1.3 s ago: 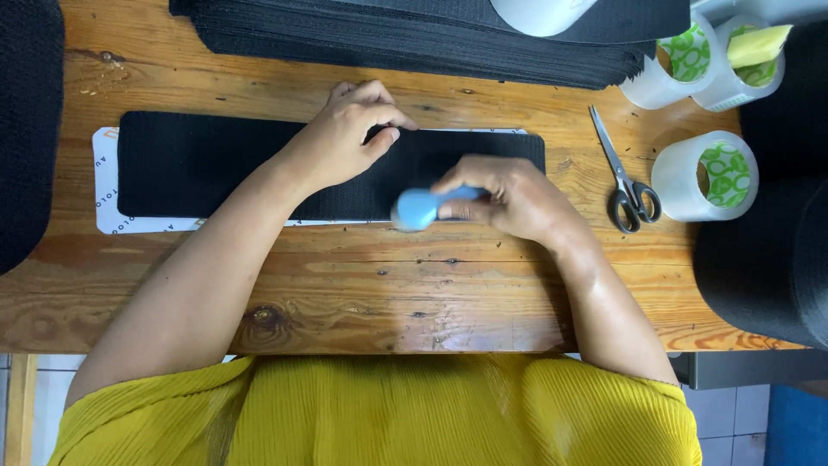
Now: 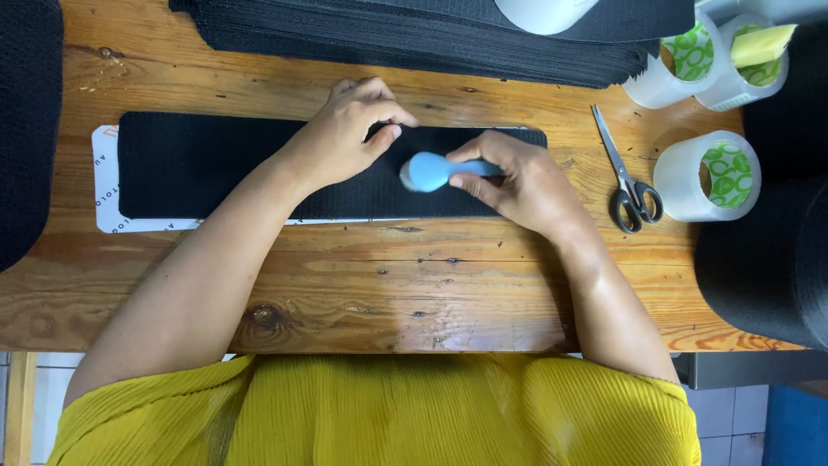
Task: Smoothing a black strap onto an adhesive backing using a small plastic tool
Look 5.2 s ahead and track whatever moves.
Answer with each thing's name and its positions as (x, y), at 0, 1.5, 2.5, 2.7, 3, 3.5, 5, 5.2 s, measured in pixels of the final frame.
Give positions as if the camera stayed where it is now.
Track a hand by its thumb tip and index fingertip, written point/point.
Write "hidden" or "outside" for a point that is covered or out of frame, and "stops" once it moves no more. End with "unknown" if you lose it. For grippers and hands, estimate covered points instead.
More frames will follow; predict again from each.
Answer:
small blue plastic brush: (440, 171) (435, 151) (491, 116) (482, 122) (454, 136) (449, 129) (414, 226) (425, 163)
black ribbed strap: (331, 167) (333, 168) (383, 176) stops
left hand: (396, 132)/(416, 126) (392, 130)/(415, 109) (386, 148)/(400, 124) (389, 149)/(400, 126) (393, 152)/(401, 132) (393, 152)/(396, 135) (395, 153)/(403, 127) (394, 154)/(402, 129)
right hand: (454, 184)/(451, 162) (448, 163)/(445, 144) (511, 127)/(510, 112) (498, 130)/(496, 113) (457, 145)/(467, 129) (452, 136)/(464, 124) (434, 226)/(418, 215) (437, 176)/(437, 155)

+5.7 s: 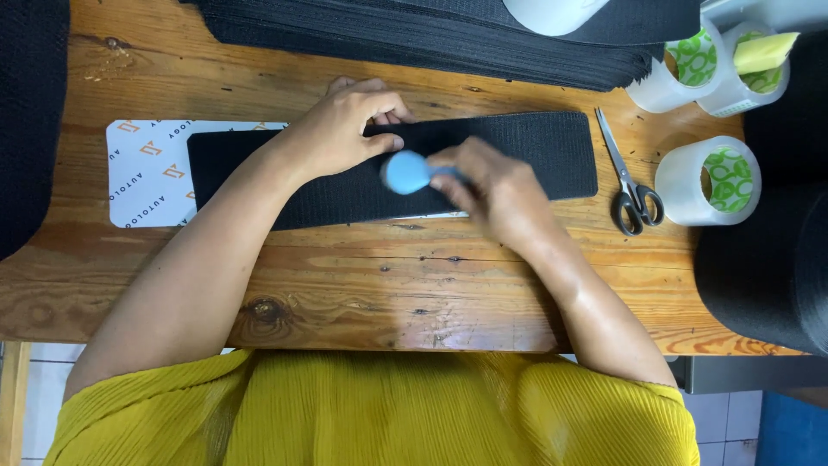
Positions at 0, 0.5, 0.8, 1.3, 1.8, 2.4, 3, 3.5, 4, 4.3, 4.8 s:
small blue plastic brush: (419, 172) (413, 176) (394, 245) (392, 243) (396, 200) (462, 123) (461, 121) (466, 125) (464, 125) (426, 164) (438, 142)
black ribbed strap: (393, 171) (393, 171) (393, 171) (393, 172) (393, 172) (395, 169) (397, 170) (411, 168) stops
left hand: (400, 149)/(406, 126) (402, 150)/(407, 128) (401, 152)/(410, 127) (401, 152)/(410, 129) (402, 151)/(412, 127) (400, 139)/(413, 127) (402, 145)/(410, 110) (381, 146)/(400, 112) (326, 159)/(333, 127) (327, 154)/(337, 126) (334, 155)/(343, 129)
right hand: (433, 184)/(430, 167) (424, 186)/(423, 169) (410, 249)/(396, 238) (408, 248)/(395, 233) (411, 207)/(403, 190) (476, 131)/(500, 133) (475, 135)/(481, 118) (484, 133)/(485, 120) (475, 134)/(477, 114) (439, 168)/(438, 154) (449, 152)/(449, 135)

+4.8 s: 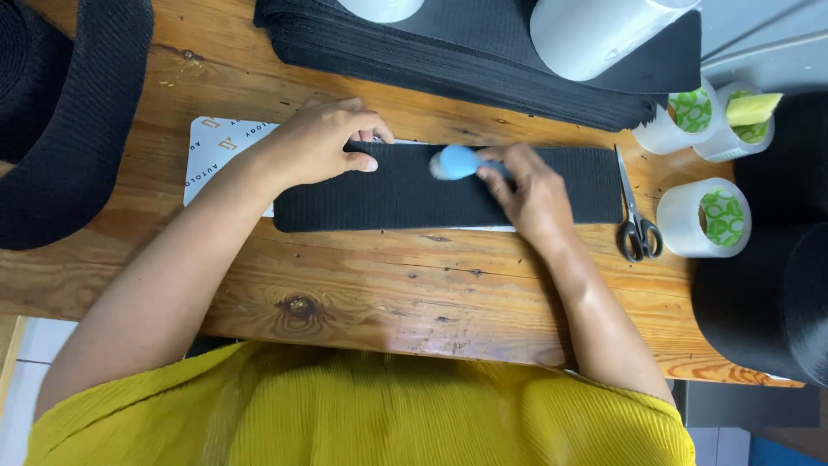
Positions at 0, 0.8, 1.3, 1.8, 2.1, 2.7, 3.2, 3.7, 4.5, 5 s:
small blue plastic brush: (468, 163) (457, 167) (455, 161) (460, 149) (477, 139) (485, 132) (504, 123) (469, 143) (459, 147) (462, 141)
left hand: (374, 167)/(384, 145) (381, 164)/(386, 146) (382, 165)/(388, 145) (382, 164)/(389, 145) (382, 165)/(390, 146) (380, 161)/(391, 145) (382, 162)/(391, 147) (382, 162)/(391, 147) (383, 163)/(390, 148) (338, 164)/(365, 131)
right hand: (477, 172)/(479, 157) (466, 178)/(468, 166) (465, 166)/(466, 154) (466, 155)/(483, 150) (486, 148)/(490, 138) (495, 143)/(505, 135) (511, 131)/(519, 120) (481, 149)/(484, 138) (463, 149)/(474, 141) (475, 148)/(482, 137)

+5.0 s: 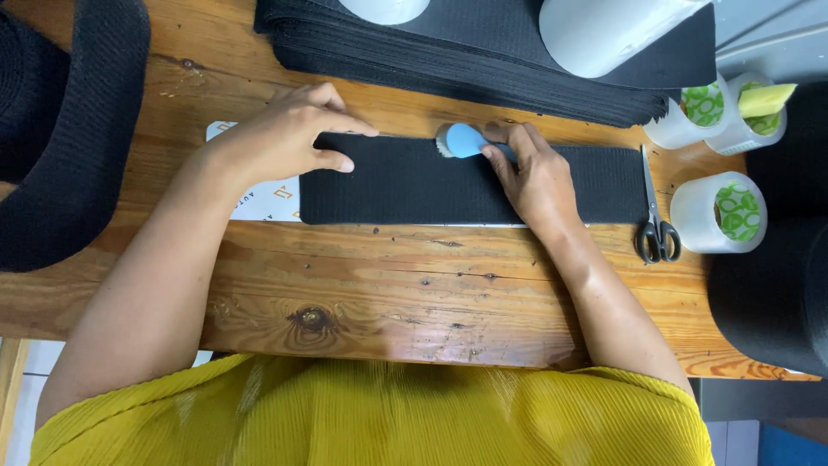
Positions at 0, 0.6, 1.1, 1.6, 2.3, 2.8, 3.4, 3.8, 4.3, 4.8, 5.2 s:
small blue plastic brush: (472, 142) (484, 133) (457, 173) (460, 184) (470, 206) (525, 147) (482, 198) (477, 158) (449, 154) (454, 140) (438, 153)
black ribbed strap: (472, 183) (476, 184) (478, 193) stops
left hand: (346, 171)/(372, 135) (349, 175)/(379, 140) (357, 183)/(376, 152) (359, 183)/(376, 152) (359, 182)/(394, 152) stops
right hand: (486, 150)/(492, 138) (494, 141)/(504, 132) (463, 172)/(470, 168) (468, 179)/(472, 176) (470, 194)/(483, 193) (531, 132)/(554, 143) (485, 204)/(496, 189) (483, 166)/(499, 149) (458, 161)/(471, 147) (465, 149)/(475, 140) (451, 162)/(466, 152)

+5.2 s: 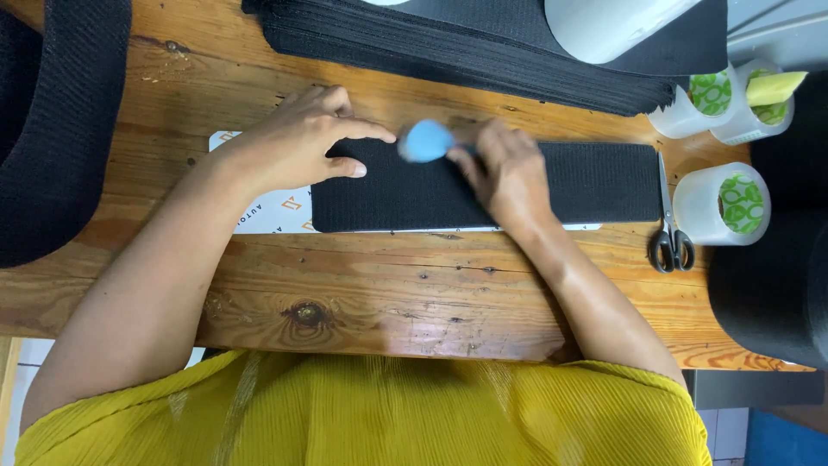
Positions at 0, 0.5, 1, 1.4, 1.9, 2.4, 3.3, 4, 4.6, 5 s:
small blue plastic brush: (437, 142) (425, 178) (437, 149) (444, 138) (465, 128) (444, 172) (462, 138) (450, 149) (454, 141) (453, 143)
right hand: (451, 152)/(466, 142) (440, 184)/(438, 169) (452, 157)/(462, 141) (458, 148)/(465, 130) (475, 142)/(484, 121) (450, 178)/(455, 164) (468, 147)/(481, 134) (458, 157)/(471, 147) stops

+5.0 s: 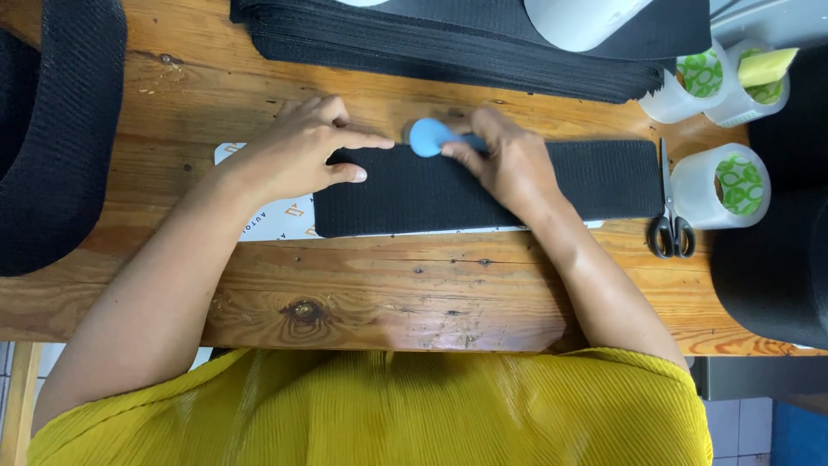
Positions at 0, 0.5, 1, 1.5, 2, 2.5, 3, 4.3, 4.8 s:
small blue plastic brush: (441, 138) (420, 180) (430, 158) (461, 113) (455, 122) (440, 138) (448, 129) (481, 118) (477, 110)
right hand: (443, 147)/(457, 137) (425, 186)/(432, 172) (436, 156)/(446, 147) (466, 123)/(483, 110) (461, 136)/(474, 115) (448, 147)/(459, 132) (456, 144)/(466, 122) (487, 133)/(496, 117) (482, 121)/(498, 107)

